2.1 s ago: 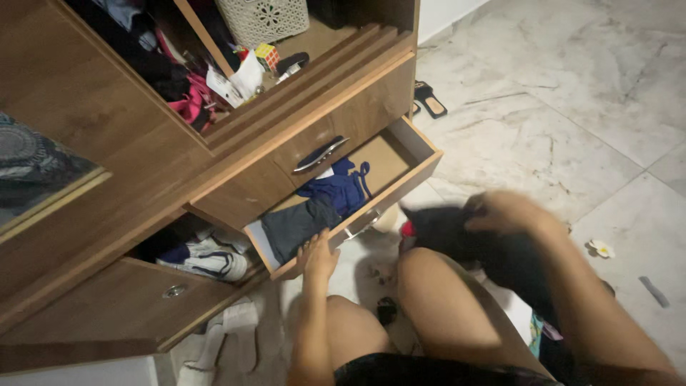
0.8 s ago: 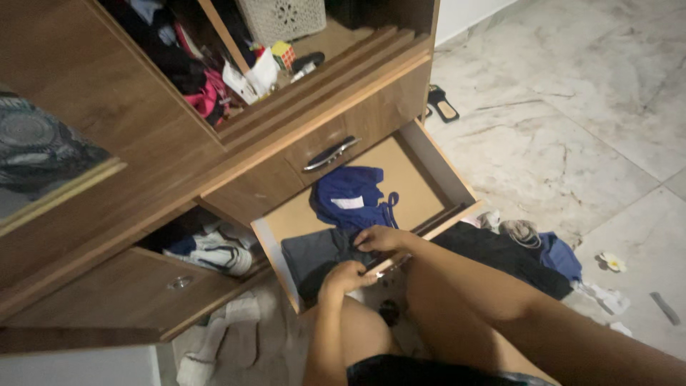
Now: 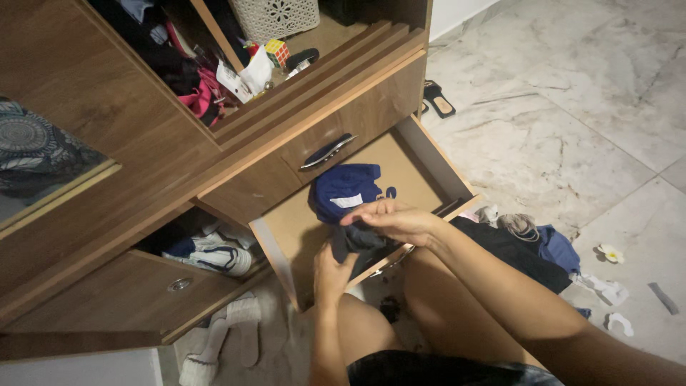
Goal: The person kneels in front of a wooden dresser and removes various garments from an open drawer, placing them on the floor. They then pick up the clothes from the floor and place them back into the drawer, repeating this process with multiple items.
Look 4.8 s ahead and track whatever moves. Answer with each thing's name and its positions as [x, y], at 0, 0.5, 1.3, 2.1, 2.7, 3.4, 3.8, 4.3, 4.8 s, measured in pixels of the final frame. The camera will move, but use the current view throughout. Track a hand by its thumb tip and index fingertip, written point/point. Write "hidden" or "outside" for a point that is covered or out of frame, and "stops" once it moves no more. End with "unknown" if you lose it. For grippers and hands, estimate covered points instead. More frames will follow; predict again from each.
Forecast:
dark gray folded garment: [359, 244] [340, 238] [494, 269] [513, 231] stops
blue garment with straps: [345, 191] [345, 191] [345, 191] [354, 202] [390, 186] [368, 226] [465, 181] [553, 263] [553, 263]
left hand: [358, 251]/[342, 239] [323, 231]/[330, 221] [362, 228]/[338, 209] [364, 266]/[351, 250] [355, 238]/[343, 227] [329, 212]/[349, 205] [368, 250]/[369, 244] [311, 286]/[294, 275] [319, 307]/[300, 298]
right hand: [362, 219]/[345, 223] [370, 235]/[364, 192] [469, 249]/[463, 226] [372, 248]/[369, 229] [412, 115]/[383, 120] [410, 251]/[394, 192] [511, 145]/[503, 132] [480, 229]/[481, 225] [440, 208]/[432, 213]

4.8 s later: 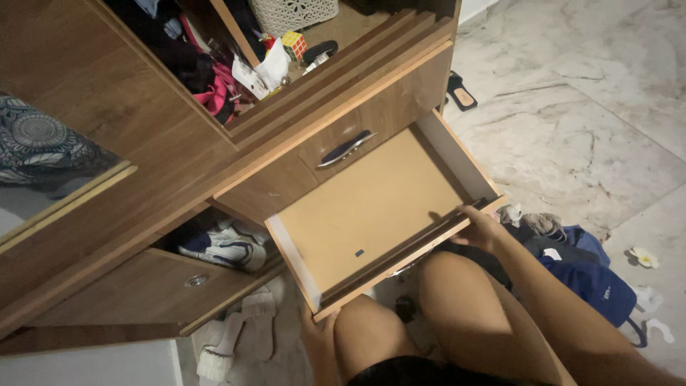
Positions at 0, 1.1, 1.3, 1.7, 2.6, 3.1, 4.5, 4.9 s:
wooden drawer with metal handle: [377, 214] [360, 184] [358, 180] [358, 182] [355, 181] [347, 187] stops
left hand: [334, 310]/[315, 300] [295, 229]/[228, 238] [296, 225]/[229, 234] [292, 227]/[274, 233] [295, 229]/[282, 236] [275, 142]/[260, 118] [274, 145]/[263, 129] [281, 140]/[266, 126]
right hand: [462, 211]/[453, 215] [434, 122]/[407, 126] [427, 130]/[397, 142] [377, 182]/[372, 185] [377, 192]/[379, 190] [354, 147]/[344, 141] [352, 158]/[341, 150] [373, 186]/[376, 188]

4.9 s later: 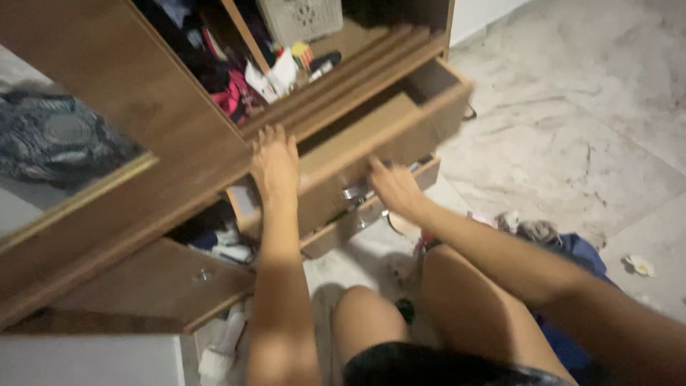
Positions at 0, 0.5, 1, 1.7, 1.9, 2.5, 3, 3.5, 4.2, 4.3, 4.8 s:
wooden drawer with dark chrome handle: [354, 150] [366, 163] [379, 179] [372, 172] stops
blue garment with straps: [573, 311] [573, 311] [573, 311] [573, 311] [573, 311] [573, 311] [573, 311] [573, 311] [649, 292] [651, 299] outside
small white paper scrap: hidden [315, 213] [315, 213] [315, 213] [315, 213] [357, 185] [392, 162] hidden hidden hidden hidden
left hand: [291, 136]/[277, 124] [277, 140]/[278, 124] [283, 138]/[282, 133] [285, 140]/[280, 129] [290, 150]/[282, 128] [318, 248]/[319, 238] [320, 249]/[325, 242] [326, 244]/[326, 234] [536, 200]/[543, 160] [534, 206]/[548, 164] [535, 216]/[545, 171]
right hand: [377, 181]/[380, 183] [400, 213]/[397, 210] [424, 246]/[415, 235] [411, 236]/[405, 228] [401, 210]/[401, 203] [321, 230]/[314, 226] [382, 180]/[372, 172] [546, 218]/[573, 196] [535, 298]/[541, 266] [536, 299]/[540, 274] [673, 206]/[672, 198]

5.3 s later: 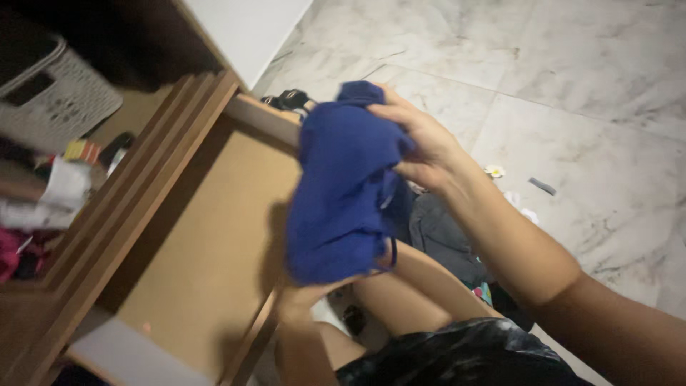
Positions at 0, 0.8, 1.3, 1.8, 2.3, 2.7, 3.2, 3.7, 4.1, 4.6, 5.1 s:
wooden drawer with dark chrome handle: [209, 247] [209, 247] [209, 247] [209, 247] [209, 247] [209, 247] [209, 247] [209, 247] [209, 247] [229, 244] [204, 230]
dark gray folded garment: [445, 241] [445, 241] [445, 241] [420, 231] [442, 229] [367, 191] [298, 302] [389, 357] [383, 347] [311, 291] [246, 233]
blue garment with straps: [343, 188] [199, 304] [198, 297] [178, 315] [196, 303] [189, 308] [191, 317] [191, 317] [191, 317] [191, 317] hidden
left hand: [343, 235]/[321, 178] [190, 340]/[163, 298] [242, 321]/[217, 298] [234, 303]/[213, 298] [245, 313]/[250, 280] [239, 292]/[226, 267] [396, 312]/[292, 251] [420, 384]/[413, 318] [343, 345]/[339, 326] [281, 289]/[295, 293] [197, 239]/[213, 251]
right hand: [372, 104]/[352, 86] [282, 271]/[252, 260] [426, 232]/[418, 208] [428, 258]/[429, 225] [454, 202]/[454, 195] [432, 117]/[428, 99] [419, 277]/[408, 270] [423, 324]/[373, 299] [405, 328]/[390, 291] [320, 248]/[321, 246] [251, 217]/[249, 205]

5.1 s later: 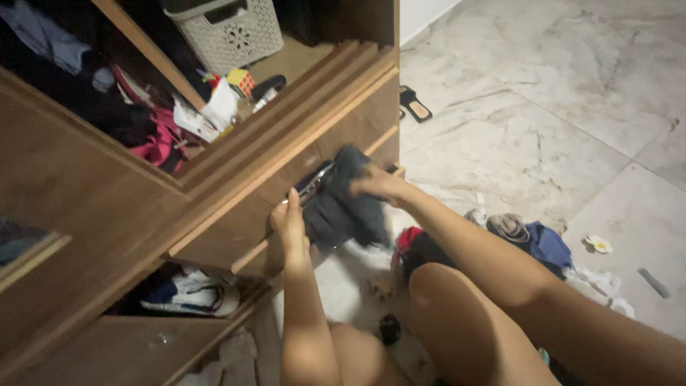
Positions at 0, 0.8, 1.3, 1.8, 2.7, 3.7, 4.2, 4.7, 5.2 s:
wooden drawer with metal handle: [295, 236] [325, 201] [326, 205] [348, 224] [342, 231] stops
dark gray folded garment: [345, 204] [357, 237] [355, 238] [389, 298] [384, 255] [390, 239] stops
black garment: [509, 256] [509, 256] [509, 256] [509, 256] [509, 256] [509, 256] [509, 256] [523, 210] [540, 187]
left hand: [292, 190]/[300, 207] [287, 181]/[294, 188] [289, 182]/[298, 188] [289, 185]/[296, 187] [285, 237]/[275, 230] [355, 295]/[342, 288] [359, 297]/[348, 290] [338, 276]/[323, 263] [324, 206]/[302, 183]
right hand: [350, 190]/[349, 178] [344, 232]/[339, 223] [348, 226]/[347, 218] [398, 279]/[394, 269] [395, 227]/[383, 205] [483, 275]/[510, 234] [470, 286]/[482, 262] [539, 204]/[534, 191] [590, 181]/[569, 165]

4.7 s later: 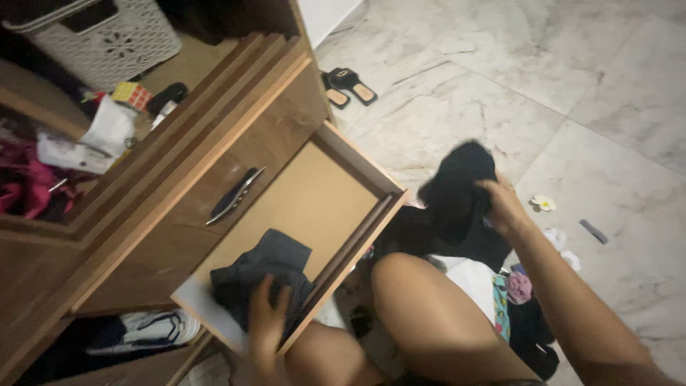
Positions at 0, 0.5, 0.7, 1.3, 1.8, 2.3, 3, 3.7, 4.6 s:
black garment: [459, 193] [462, 173] [470, 177] [321, 234] stops
black garment: [434, 238] [434, 238] [434, 238] [434, 238] [446, 240] hidden [416, 263] [331, 216] [323, 201]
left hand: [286, 289]/[270, 276] [249, 222]/[219, 201] [258, 220]/[232, 194] [341, 266]/[310, 234] [362, 265]/[336, 234] [393, 260]/[360, 210] [348, 259]/[303, 213] [290, 204]/[284, 192] [298, 233]/[277, 209]
right hand: [477, 182]/[472, 169] [516, 156]/[496, 142] [506, 150]/[479, 142] [424, 200]/[430, 185] [435, 270]/[439, 251] [462, 205]/[434, 183] [392, 151]/[378, 123] [422, 222]/[416, 194] [432, 265]/[426, 229]

